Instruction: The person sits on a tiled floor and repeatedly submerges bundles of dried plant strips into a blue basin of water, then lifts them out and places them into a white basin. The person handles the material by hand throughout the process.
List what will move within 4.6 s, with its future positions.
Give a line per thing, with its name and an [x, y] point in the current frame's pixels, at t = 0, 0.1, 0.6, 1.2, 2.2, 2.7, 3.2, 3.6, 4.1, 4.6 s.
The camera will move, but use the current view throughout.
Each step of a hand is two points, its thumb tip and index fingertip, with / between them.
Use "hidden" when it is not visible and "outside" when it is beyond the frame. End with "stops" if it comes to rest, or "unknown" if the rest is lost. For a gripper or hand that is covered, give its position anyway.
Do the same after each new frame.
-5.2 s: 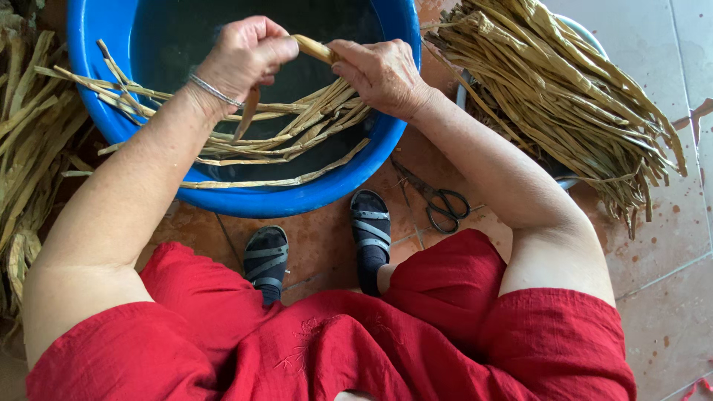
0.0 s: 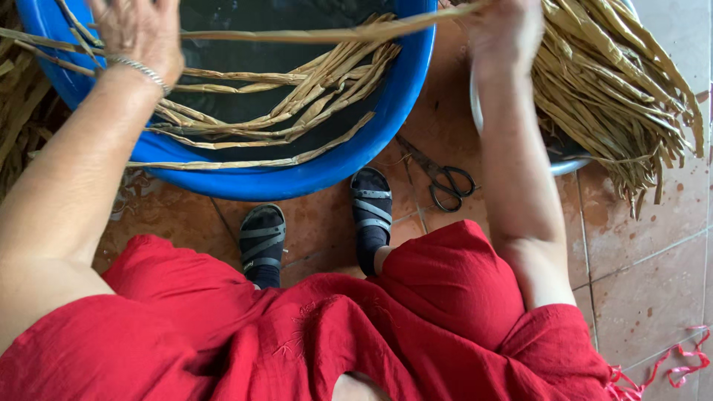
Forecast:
small bunch of tan dried plant strips: [312, 36] [313, 31] [300, 15] [352, 32] [374, 33] [379, 41] [339, 36] [308, 43] [311, 50] [313, 54]
left hand: [183, 27]/[192, 10] [231, 44]/[227, 41] [303, 77]/[303, 68] [331, 62]/[327, 57] [364, 38]/[368, 67] [360, 58]/[360, 84] [326, 54]/[328, 72] [284, 50]/[284, 42] [286, 43]/[284, 48] [292, 46]/[287, 37]
right hand: outside outside [460, 2]/outside [388, 20]/[376, 14] unknown

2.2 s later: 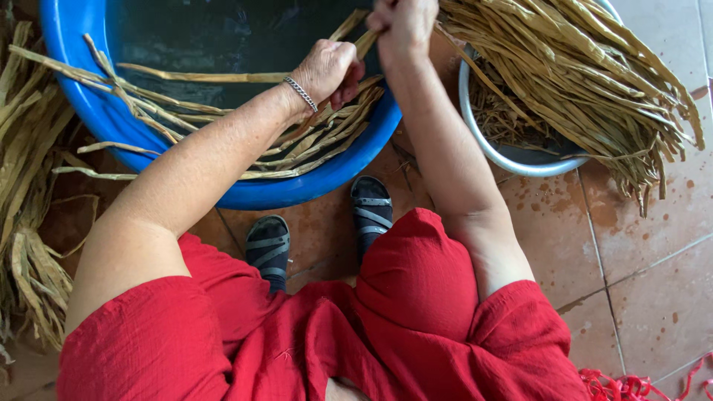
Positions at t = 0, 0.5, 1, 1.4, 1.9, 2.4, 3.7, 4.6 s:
small bunch of tan dried plant strips: [359, 49] [364, 55] [325, 53] [298, 61] [301, 68] [302, 71] [315, 85] [310, 61]
left hand: [350, 54]/[356, 80] [347, 72]/[349, 96] [316, 71]/[319, 87] [276, 69]/[276, 62] [278, 63]/[277, 67] [282, 64]/[278, 57] [318, 91]/[319, 78] [292, 70]/[293, 64]

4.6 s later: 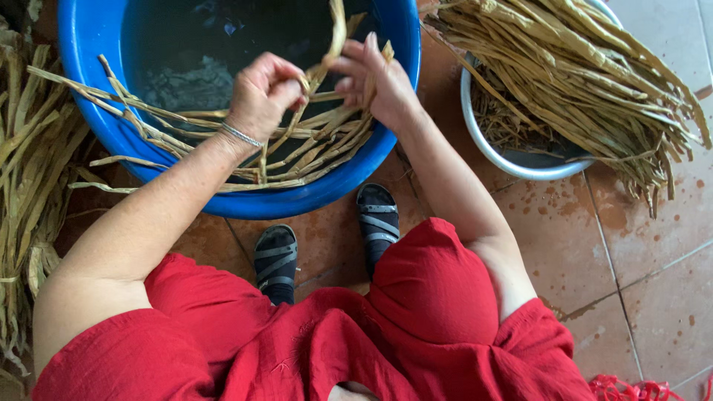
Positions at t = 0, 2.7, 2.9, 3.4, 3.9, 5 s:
small bunch of tan dried plant strips: [315, 74] [344, 89] [332, 93] [333, 107] [333, 73] [307, 70]
left hand: [298, 83]/[299, 77] [261, 131]/[262, 130] [253, 92]/[256, 75] [320, 78]/[323, 80] [308, 89]/[313, 83] [289, 66]/[285, 70]
right hand: [373, 38]/[343, 47] outside/[482, 9] [417, 6]/[415, 24] [367, 40]/[366, 39] [367, 48]/[369, 50] [330, 85]/[324, 79]

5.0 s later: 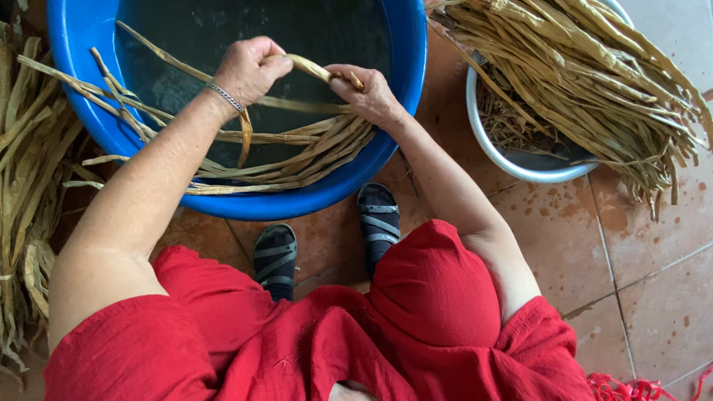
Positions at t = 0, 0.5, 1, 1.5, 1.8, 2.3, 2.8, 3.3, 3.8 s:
small bunch of tan dried plant strips: [309, 67] [314, 79] [317, 75] [326, 85] [323, 93] [321, 96] [325, 90] [314, 72] [336, 77]
left hand: [291, 63]/[286, 67] [292, 69]/[295, 63] [307, 83]/[301, 75] [317, 85]/[312, 90] [320, 93]/[323, 84] [320, 101]/[322, 92] [315, 87]/[314, 85] [300, 77]/[299, 59] [330, 97]/[324, 75]
right hand: [333, 83]/[326, 77] [332, 96]/[325, 100] [335, 85]/[331, 81] [332, 92]/[332, 91] [323, 100]/[324, 98] [325, 96]/[326, 101] [319, 92]/[322, 88] [331, 91]/[324, 82] [357, 57]/[354, 57]

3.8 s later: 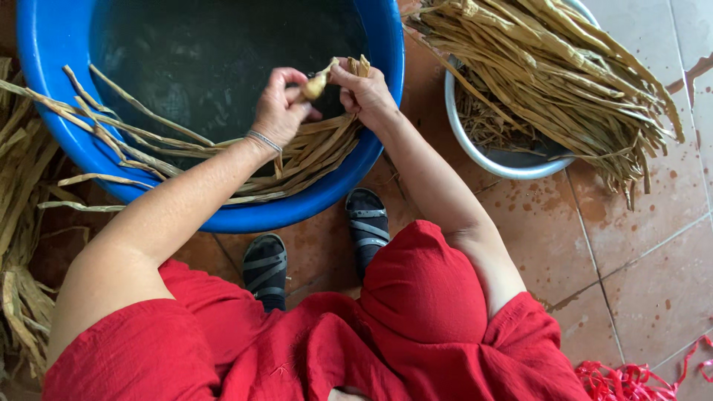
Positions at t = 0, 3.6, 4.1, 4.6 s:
small bunch of tan dried plant strips: [316, 84] [312, 69] [316, 32] [333, 42]
left hand: [311, 103]/[303, 82] [284, 99]/[294, 101] [304, 41]/[317, 54] [324, 48]/[333, 73]

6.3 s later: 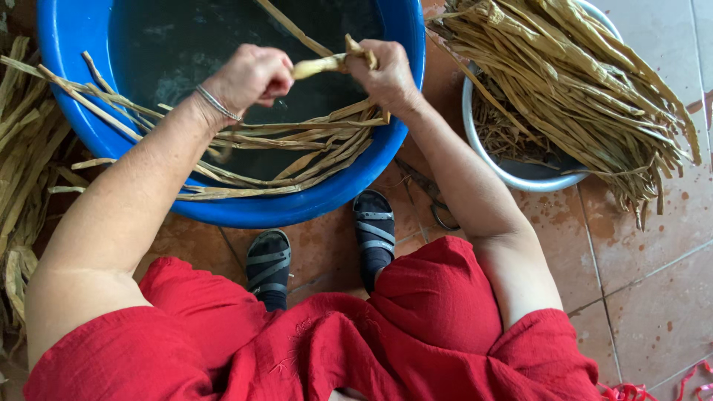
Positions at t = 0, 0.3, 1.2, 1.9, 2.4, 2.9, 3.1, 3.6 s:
small bunch of tan dried plant strips: [314, 66] [306, 53] [315, 64] [332, 70] [325, 71] [310, 56] [292, 41] [338, 65]
left hand: [280, 60]/[282, 75] [279, 44]/[275, 37] [298, 57]/[290, 53] [328, 81]/[330, 60] [315, 68]/[317, 65] [277, 48]/[289, 36] [258, 31]/[262, 27] [319, 76]/[331, 50]
right hand: [347, 59]/[345, 64] [335, 74]/[333, 73] [335, 72]/[337, 69] [339, 71]/[334, 65] [331, 79]/[321, 59] [347, 65]/[340, 61] [350, 70]/[345, 67] [371, 46]/[362, 39]

